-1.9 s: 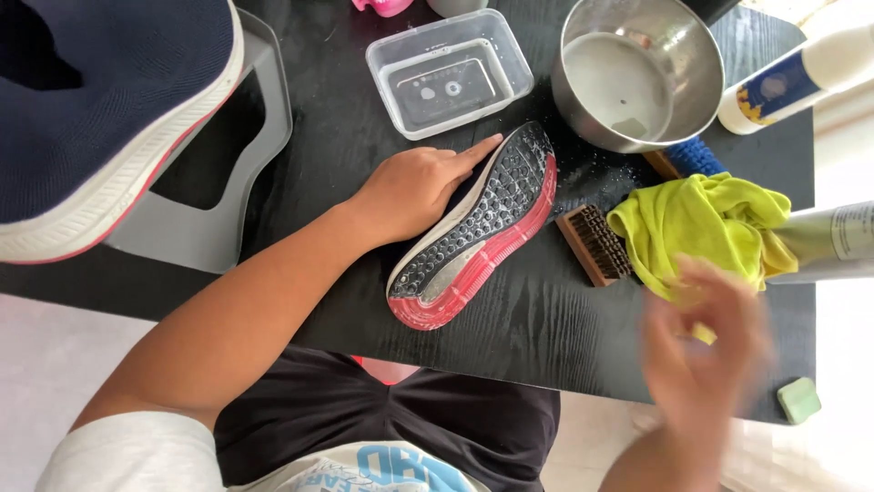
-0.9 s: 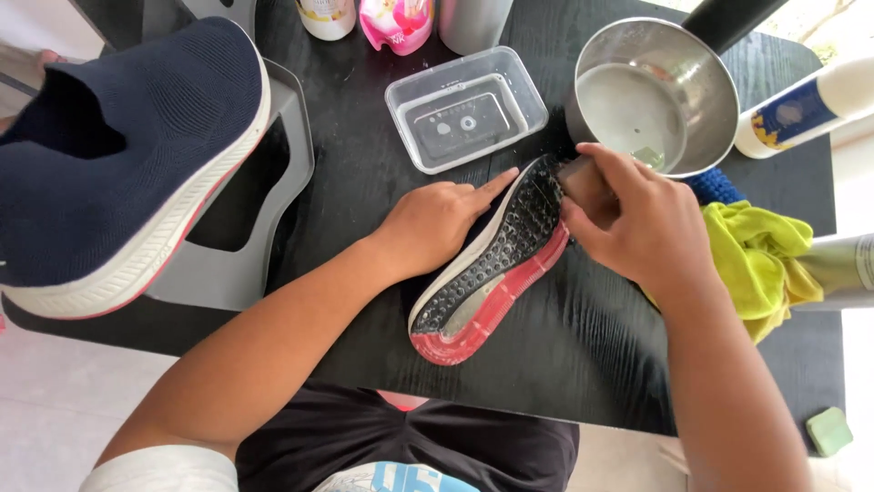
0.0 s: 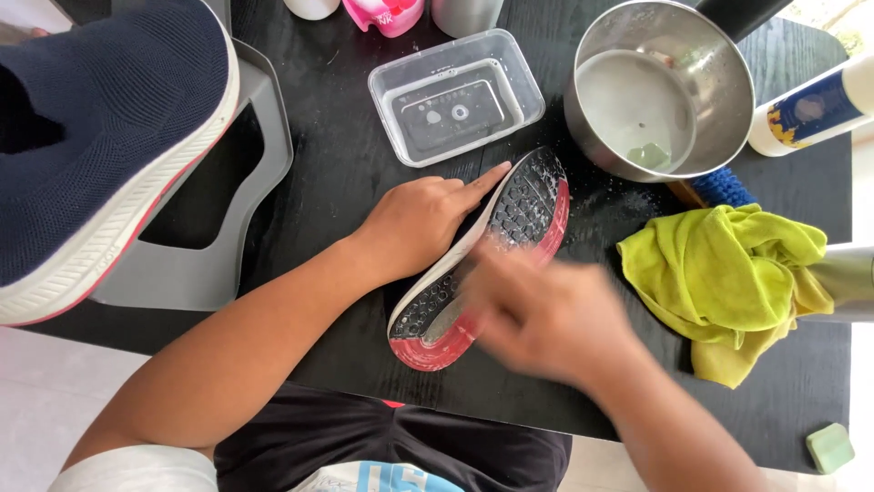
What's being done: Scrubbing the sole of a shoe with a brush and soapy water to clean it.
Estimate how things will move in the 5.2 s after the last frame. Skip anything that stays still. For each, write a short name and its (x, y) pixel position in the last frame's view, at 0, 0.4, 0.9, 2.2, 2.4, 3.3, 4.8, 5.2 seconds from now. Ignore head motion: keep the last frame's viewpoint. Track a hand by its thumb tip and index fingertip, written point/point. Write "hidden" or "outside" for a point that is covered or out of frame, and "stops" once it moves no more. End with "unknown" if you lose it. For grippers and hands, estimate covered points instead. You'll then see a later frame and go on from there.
navy sneaker with black and red sole: (475, 260) (476, 263) (478, 262) (480, 264) (482, 264) (479, 259) (451, 294) (450, 293)
wooden scrub brush with dark bristles: (478, 284) (548, 226) (521, 243) (532, 233) (568, 207) (486, 292) (586, 215) (576, 226)
left hand: (461, 216)/(504, 165) (465, 216)/(505, 166) (477, 227)/(506, 165) (466, 218)/(506, 168) (467, 211)/(507, 167) (469, 216)/(508, 167) (463, 239)/(519, 214) (463, 237)/(517, 211)
right hand: (489, 298)/(477, 261) (525, 256)/(529, 210) (497, 271)/(496, 234) (513, 260)/(506, 228) (546, 220)/(553, 169) (484, 296)/(471, 259) (568, 229)/(568, 181) (557, 240)/(558, 193)

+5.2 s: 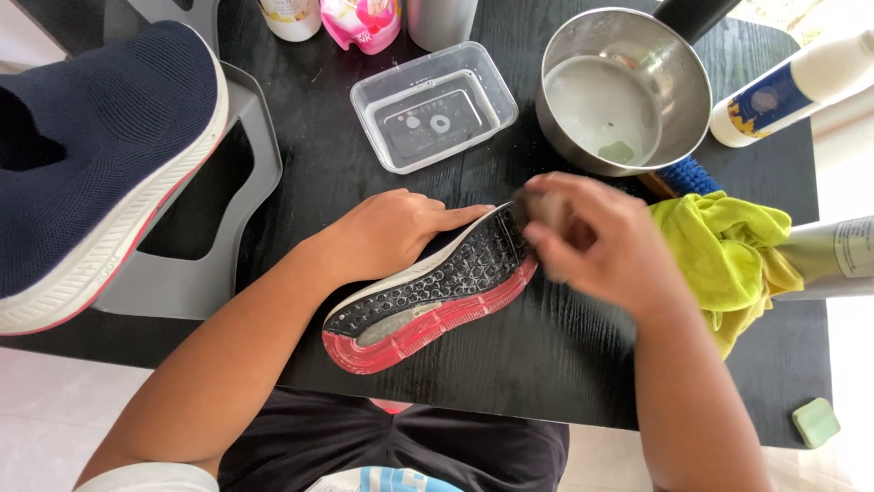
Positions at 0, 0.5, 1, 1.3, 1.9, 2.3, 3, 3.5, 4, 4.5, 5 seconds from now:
navy sneaker with black and red sole: (437, 291) (448, 279) (454, 271) stops
wooden scrub brush with dark bristles: (549, 219) (485, 277) (502, 240) (481, 260) (611, 174) outside (604, 91) (609, 81) (603, 102) (609, 98) (617, 73)
left hand: (445, 237)/(495, 209) (443, 216)/(492, 189) (449, 220)/(487, 182) (439, 214)/(487, 180) stops
right hand: (533, 232)/(530, 189) (479, 281)/(476, 265) (495, 261)/(486, 229) (480, 270)/(475, 250) (651, 167)/(627, 134) outside (592, 111)/(610, 70) (596, 101)/(619, 65) (588, 116)/(607, 81) (600, 113)/(619, 78) (604, 93)/(622, 49)

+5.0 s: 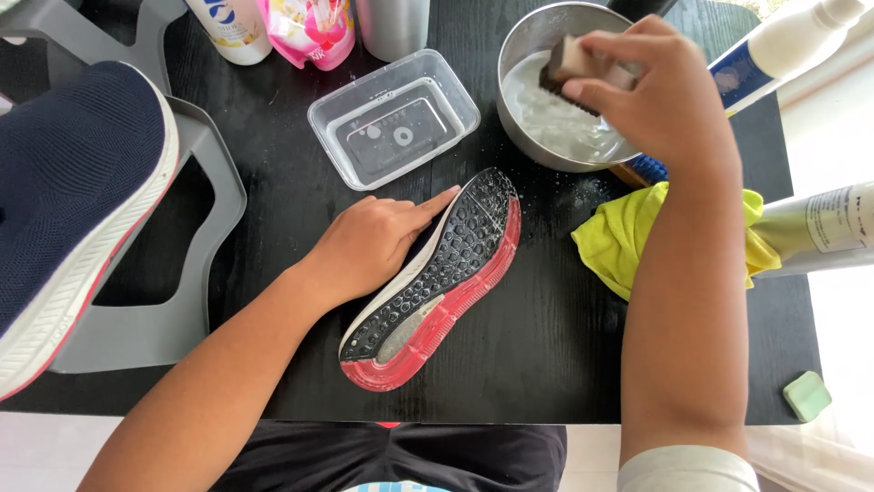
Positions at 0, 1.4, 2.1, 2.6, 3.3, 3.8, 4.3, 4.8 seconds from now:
wooden scrub brush with dark bristles: (576, 70) (572, 101) (572, 98) (588, 68) (598, 36) (638, 6) (633, 5) (628, 9)
right hand: (566, 91)/(579, 45) (560, 114)/(573, 79) (561, 116)/(578, 84) (572, 87)/(592, 55) (591, 57)/(615, 41) (663, 4)/(688, 26) (649, 9)/outside (640, 5)/outside

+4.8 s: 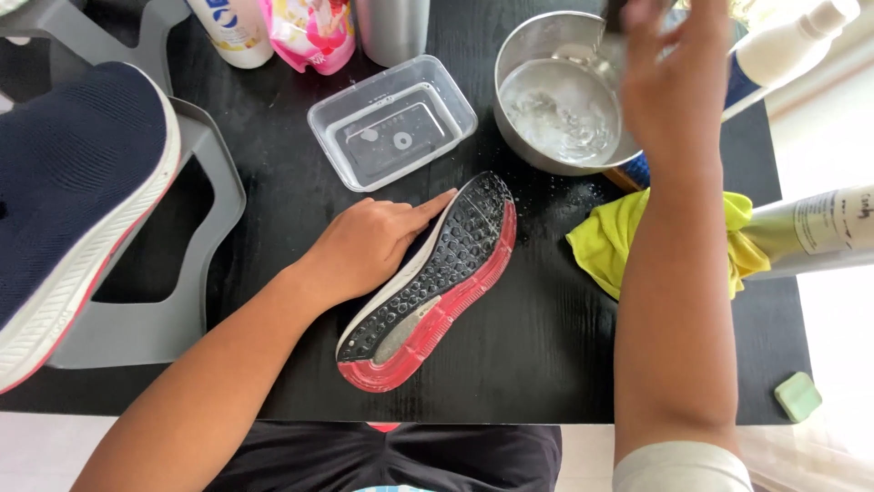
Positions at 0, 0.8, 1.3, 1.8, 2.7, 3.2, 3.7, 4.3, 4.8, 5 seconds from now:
navy sneaker with black and red sole: (433, 283) (435, 284) (436, 283) (435, 283) (433, 283) (434, 284) (430, 284) (413, 288) stops
wooden scrub brush with dark bristles: (621, 16) (592, 40) (590, 37) (592, 44) outside outside outside (371, 88) (379, 118) (376, 114)
left hand: (416, 226)/(457, 192) (419, 226)/(456, 191) (414, 224)/(454, 191) (416, 225)/(456, 190) (413, 226)/(453, 192) (411, 227)/(456, 193) (412, 235)/(452, 191) (378, 232)/(433, 188) stops
right hand: (633, 13)/(647, 4) (603, 44)/(617, 30) (598, 37)/(609, 20) (608, 40)/(613, 28) outside outside outside (391, 112)/(380, 68) (388, 138)/(381, 97) (391, 139)/(379, 101)

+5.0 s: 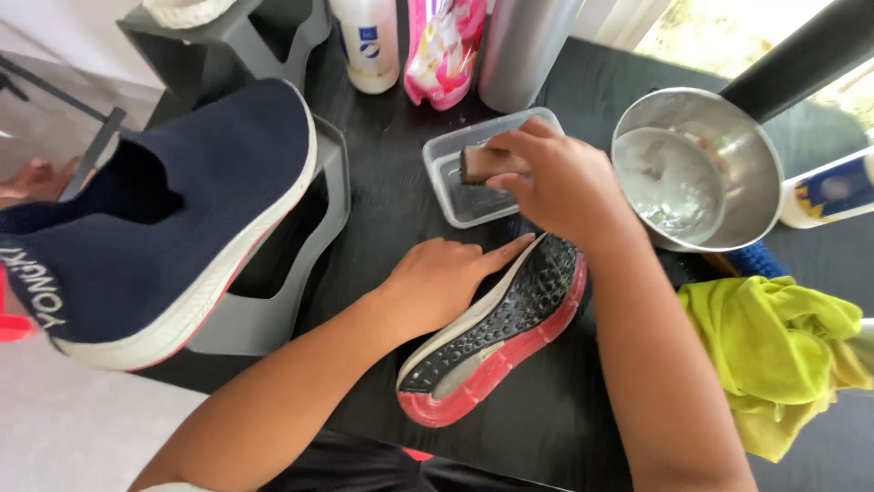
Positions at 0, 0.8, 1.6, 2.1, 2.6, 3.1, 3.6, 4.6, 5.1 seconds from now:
wooden scrub brush with dark bristles: (489, 165) (488, 182) (485, 184) (494, 173) (490, 175) (492, 165) (494, 178) (508, 130) (574, 87)
left hand: (475, 273)/(526, 243) (477, 271)/(523, 243) (480, 271)/(526, 243) (481, 271)/(527, 244) (481, 271)/(527, 244) (479, 273)/(526, 242) (489, 270)/(520, 243) (494, 277)/(509, 244) (494, 278)/(508, 243)
right hand: (498, 190)/(493, 154) (498, 203)/(493, 167) (496, 200)/(494, 166) (504, 195)/(501, 160) (502, 194)/(499, 158) (496, 190)/(498, 153) (504, 196)/(502, 163) (516, 151)/(519, 121) (549, 127)/(569, 90)

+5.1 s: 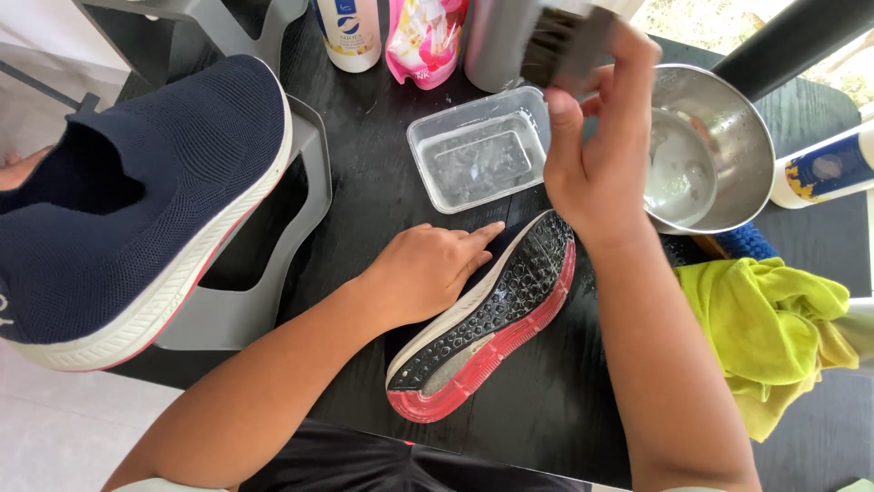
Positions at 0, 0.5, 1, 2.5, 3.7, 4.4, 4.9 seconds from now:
navy sneaker with black and red sole: (483, 317) (486, 319) (482, 321) (483, 321) (481, 320) (481, 315) (472, 333)
wooden scrub brush with dark bristles: (568, 49) (546, 68) (502, 90) (517, 76) (522, 300) (501, 322) (552, 299)
left hand: (484, 259)/(499, 222) (484, 258)/(498, 224) (486, 256)/(500, 223) (483, 256)/(497, 223) (482, 254)/(499, 227) (485, 250)/(500, 223) (492, 261)/(507, 250)
right hand: (541, 95)/(562, 53) (526, 106)/(548, 66) (513, 111)/(535, 67) (509, 118)/(540, 83) (514, 320)/(518, 278) (507, 338)/(497, 294) (543, 303)/(556, 258)

